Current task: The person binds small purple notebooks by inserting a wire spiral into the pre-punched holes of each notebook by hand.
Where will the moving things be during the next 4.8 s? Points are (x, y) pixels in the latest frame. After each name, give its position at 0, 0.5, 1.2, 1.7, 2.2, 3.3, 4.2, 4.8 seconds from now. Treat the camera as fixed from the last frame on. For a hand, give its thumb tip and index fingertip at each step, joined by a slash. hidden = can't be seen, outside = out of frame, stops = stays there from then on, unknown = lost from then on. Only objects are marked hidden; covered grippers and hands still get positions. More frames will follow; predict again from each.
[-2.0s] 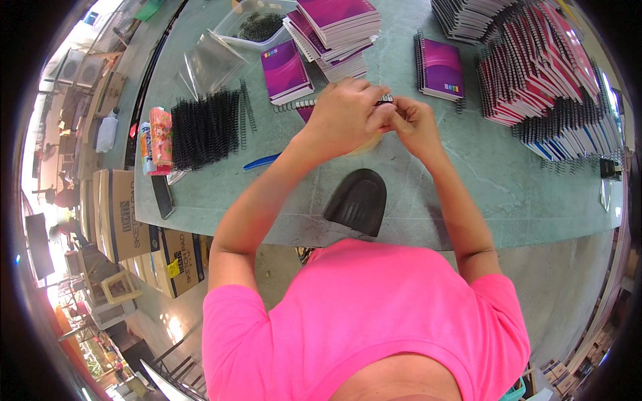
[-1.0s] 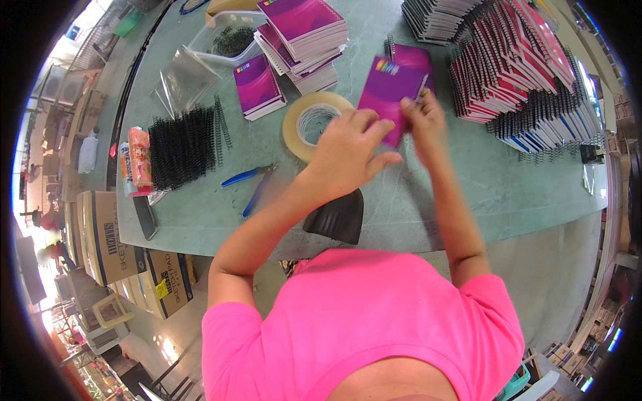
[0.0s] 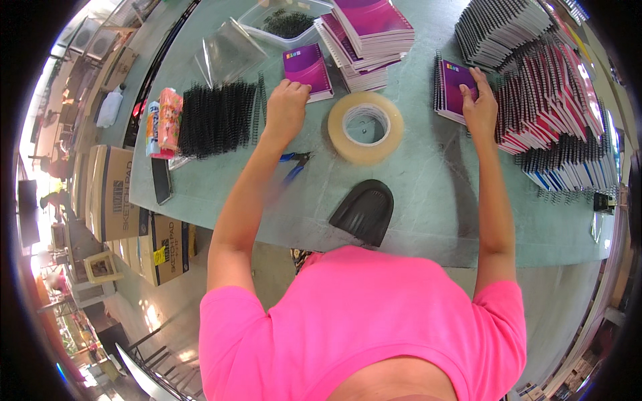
small purple notebook: (307, 70) (324, 109) (361, 108) (375, 122) (369, 118) (358, 120) (357, 118) (362, 124)
black wire spiral: hidden hidden hidden hidden hidden (279, 80) (293, 98) (309, 119)
left hand: (308, 98)/(308, 87) (285, 119)/(282, 109) (289, 91)/(297, 81) (357, 125)/(347, 99) (361, 131)/(348, 107) (281, 85)/(266, 88) (324, 118)/(317, 113) (312, 125)/(302, 113)
right hand: (463, 85)/(471, 69) (376, 113)/(379, 89) (439, 121)/(429, 119) (400, 126)/(400, 107) (384, 129)/(390, 107) (359, 120)/(356, 110) (350, 115)/(341, 104) (333, 114)/(332, 103)

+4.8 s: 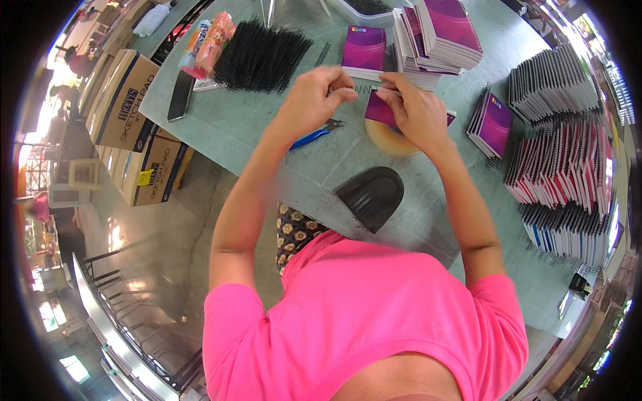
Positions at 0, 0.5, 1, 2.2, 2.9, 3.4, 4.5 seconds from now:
small purple notebook: (406, 112) (395, 113) (406, 111) (414, 112) (409, 112) (419, 119) (418, 121)
black wire spiral: (356, 89) (337, 79) (388, 95) (405, 98) (363, 85) hidden (434, 119)
black rubber heel pad: (371, 197) (377, 199) (356, 78) (381, 177) (379, 191) (407, 112) (390, 191)
left hand: (358, 95)/(352, 82) (381, 183)/(388, 163) (367, 99)/(377, 87) (404, 104)/(405, 94) (390, 184)/(399, 173) (401, 98)/(414, 86) (428, 125)/(428, 106)
right hand: (380, 94)/(383, 84) (411, 107)/(418, 96) (418, 116)/(419, 103) (417, 119)/(416, 103) (423, 118)/(422, 106) (421, 120)/(420, 109) (430, 124)/(429, 107)

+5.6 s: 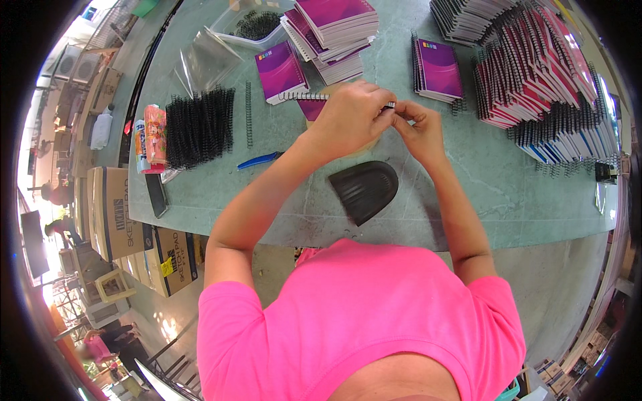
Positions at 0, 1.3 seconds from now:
small purple notebook: (341, 108) (440, 65)
black wire spiral: (326, 97) (421, 64)
left hand: (387, 118)/(390, 103) (302, 88)/(299, 77)
right hand: (384, 117)/(385, 110) (418, 89)/(434, 66)

